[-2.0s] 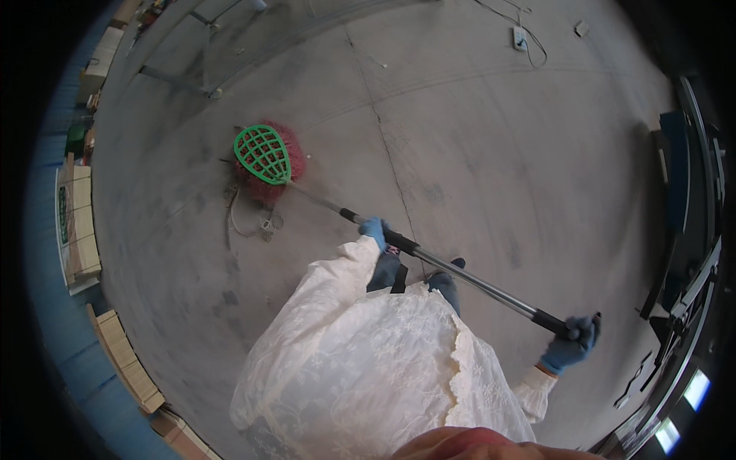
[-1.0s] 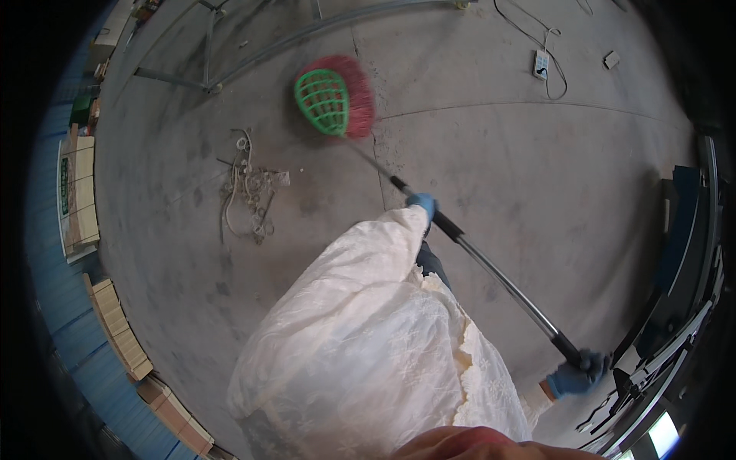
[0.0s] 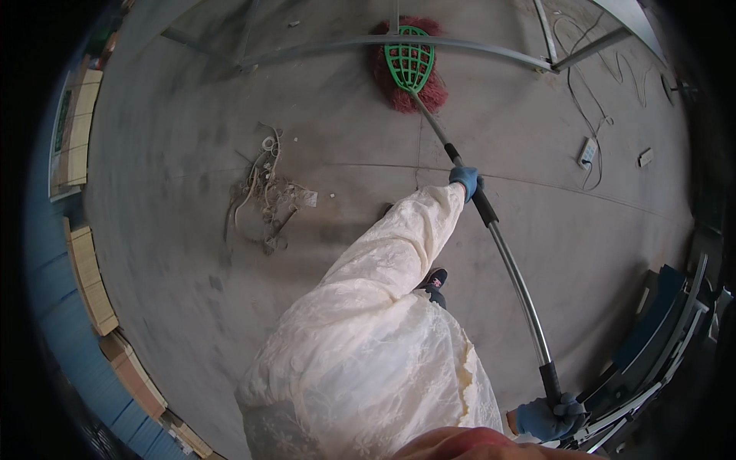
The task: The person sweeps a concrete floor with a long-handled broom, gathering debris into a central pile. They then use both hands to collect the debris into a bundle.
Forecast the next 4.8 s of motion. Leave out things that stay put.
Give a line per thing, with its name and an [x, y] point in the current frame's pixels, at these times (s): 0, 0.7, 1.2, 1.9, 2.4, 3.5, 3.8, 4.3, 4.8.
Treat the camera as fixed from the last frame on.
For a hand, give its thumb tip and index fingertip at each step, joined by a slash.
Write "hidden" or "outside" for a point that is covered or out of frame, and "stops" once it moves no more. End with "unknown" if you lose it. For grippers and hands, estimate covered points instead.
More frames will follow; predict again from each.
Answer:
long-handled broom with green head and red bristles: [452, 153] [314, 122] [314, 143] outside outside outside outside [489, 11] [475, 86]
pile of debris and scrap strips: [271, 193] [271, 193] [261, 185] [291, 210] stops
left hand: [471, 165]/[473, 169] [352, 129]/[354, 130] [337, 152]/[338, 152] [447, 34]/[447, 35] [387, 4]/[388, 4] [425, 8]/[425, 8] [402, 11]/[407, 15] [531, 31]/[528, 35] [502, 73]/[499, 78]
right hand: [576, 409]/[572, 405] [556, 273]/[569, 255] [626, 217]/[633, 190] [717, 255]/[717, 251] unknown

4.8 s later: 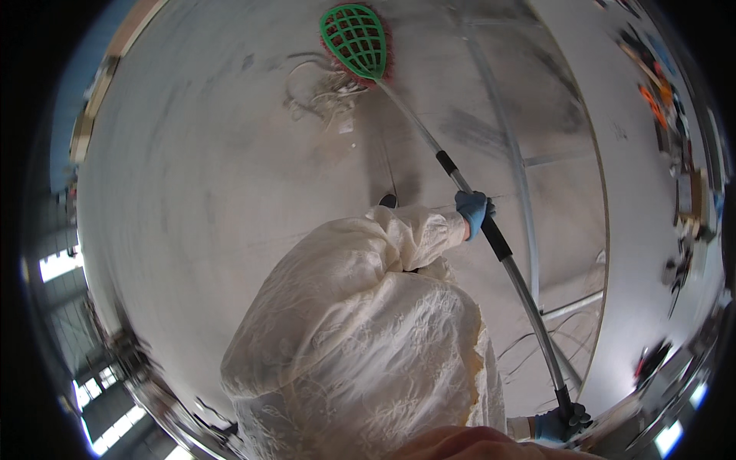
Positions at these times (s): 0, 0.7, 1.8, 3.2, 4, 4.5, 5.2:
long-handled broom with green head and red bristles: [446, 162] [274, 247] [236, 138] [134, 182] [142, 148] [157, 158] [174, 179]
left hand: [482, 196]/[477, 195] [319, 229]/[323, 225] [291, 130]/[289, 132] [171, 174]/[171, 174] [179, 151]/[180, 152] [201, 175]/[203, 177] [202, 213]/[203, 219]
right hand: [589, 424]/[591, 418] [526, 203]/[521, 187] [370, 103]/[367, 97] [125, 133]/[122, 135] [124, 200]/[123, 194] [120, 270]/[118, 266] [145, 344]/[145, 345]

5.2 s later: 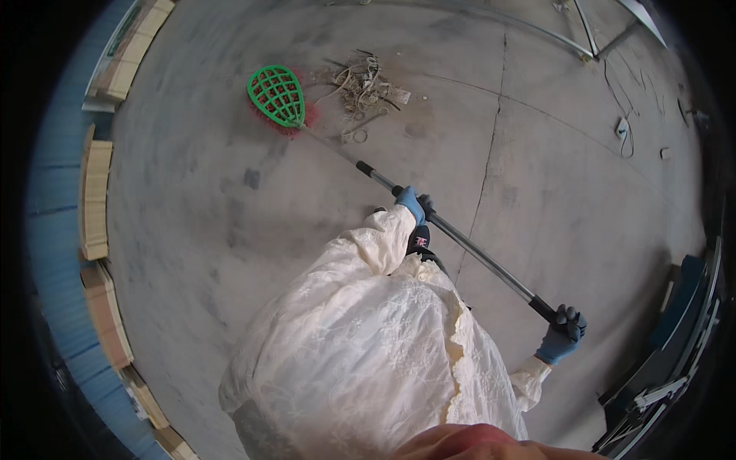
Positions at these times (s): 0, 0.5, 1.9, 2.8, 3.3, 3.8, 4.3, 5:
long-handled broom with green head and red bristles: [365, 168] [426, 168] [385, 134] [407, 100] [369, 111] [421, 213] [440, 251] [284, 163]
pile of debris and scrap strips: [361, 90] [361, 90] [305, 92] [321, 84] [321, 84] [321, 84] [321, 84] [294, 85]
left hand: [413, 186]/[419, 193] [474, 207]/[478, 213] [415, 163]/[419, 168] [435, 143]/[433, 144] [385, 118]/[384, 123] [438, 221]/[437, 224] [448, 264]/[446, 264] [324, 172]/[324, 175]
right hand: [571, 327]/[577, 322] [582, 370]/[587, 365] [501, 318]/[508, 311] [500, 305]/[507, 298] [486, 366]/[487, 365] [381, 451]/[383, 456] outside [279, 389]/[279, 395]

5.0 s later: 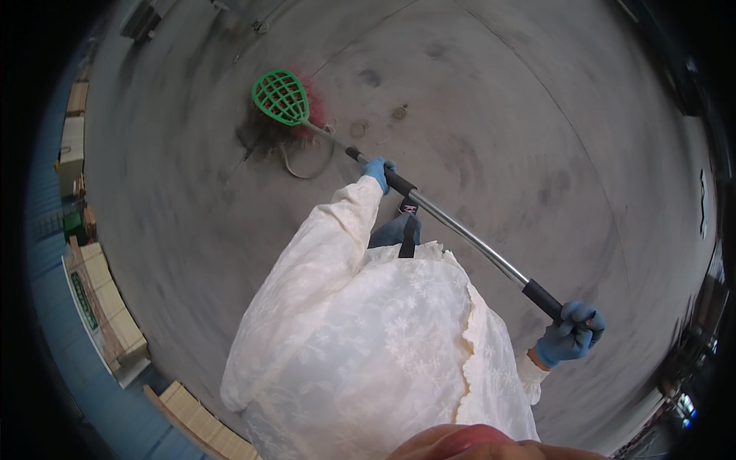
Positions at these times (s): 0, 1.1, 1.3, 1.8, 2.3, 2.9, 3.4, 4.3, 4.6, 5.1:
long-handled broom with green head and red bristles: [353, 153] [381, 249] [311, 235] [312, 216] [318, 225] [337, 247] [356, 264] [295, 267] [271, 212] [316, 262]
pile of debris and scrap strips: [282, 136] [274, 153] [249, 162] [305, 158] [414, 185] stops
left hand: [381, 160]/[384, 162] [412, 267]/[413, 268] [353, 244]/[356, 246] [348, 228]/[349, 230] [354, 216]/[355, 216] [353, 206]/[354, 206] [381, 245]/[383, 252] [328, 238]/[329, 240] [300, 189]/[300, 191] [355, 270]/[359, 274]
right hand: [577, 322]/[585, 326] outside [401, 442]/[410, 446] [400, 419]/[405, 426] [401, 405]/[405, 405] [355, 356]/[353, 358] [367, 392]/[371, 390] [340, 397]/[343, 396] [293, 326]/[288, 319] [339, 449]/[341, 446]

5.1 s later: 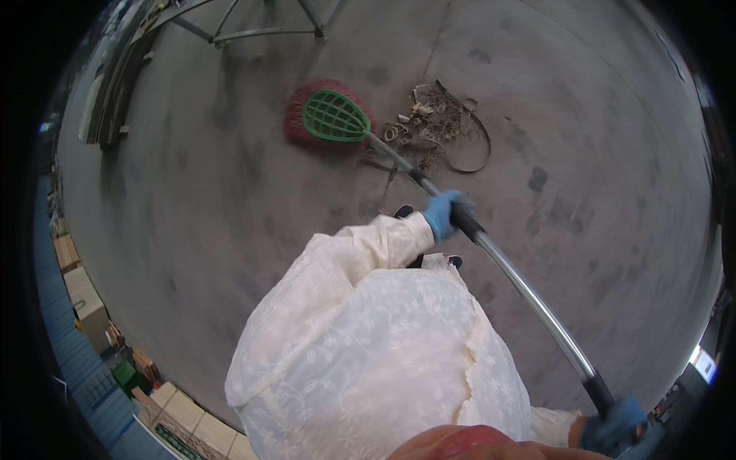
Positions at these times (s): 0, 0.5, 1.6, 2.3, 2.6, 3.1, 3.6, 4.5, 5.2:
long-handled broom with green head and red bristles: [419, 177] [441, 80] [464, 284] [340, 251] [328, 219] [408, 182] [426, 164] [472, 219] [307, 413]
pile of debris and scrap strips: [437, 123] [437, 123] [477, 202] [442, 109] stops
left hand: [458, 192]/[464, 196] [472, 99]/[475, 105] [476, 267]/[476, 268] [351, 216]/[351, 216] [324, 198]/[326, 198] [409, 184]/[417, 184] [457, 168]/[460, 169] [523, 211]/[521, 211] [563, 210]/[554, 211]
right hand: [626, 400]/[629, 392] [618, 365]/[619, 358] outside [603, 400]/[604, 393] [554, 272]/[551, 263] [494, 220]/[486, 207] [568, 211]/[568, 203] [599, 246]/[595, 239] [609, 243]/[608, 239]

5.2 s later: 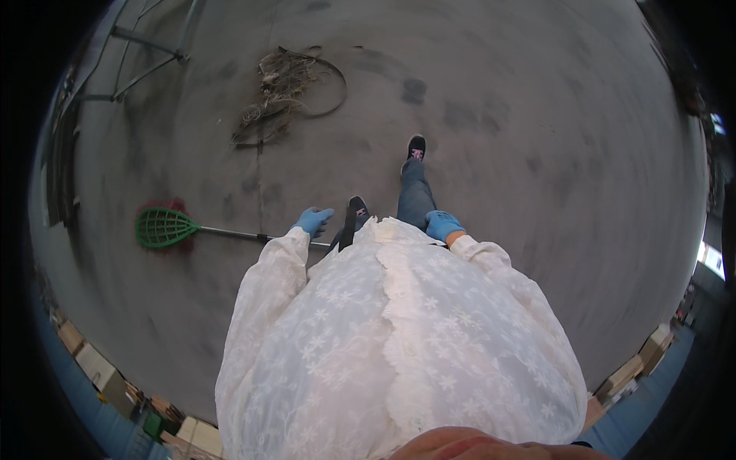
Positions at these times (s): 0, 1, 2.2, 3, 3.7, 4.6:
left hand: [331, 212]/[326, 216] [243, 456]/[234, 452] outside outside outside outside
right hand: [425, 227]/[428, 221] [285, 455]/[286, 447] outside outside outside outside

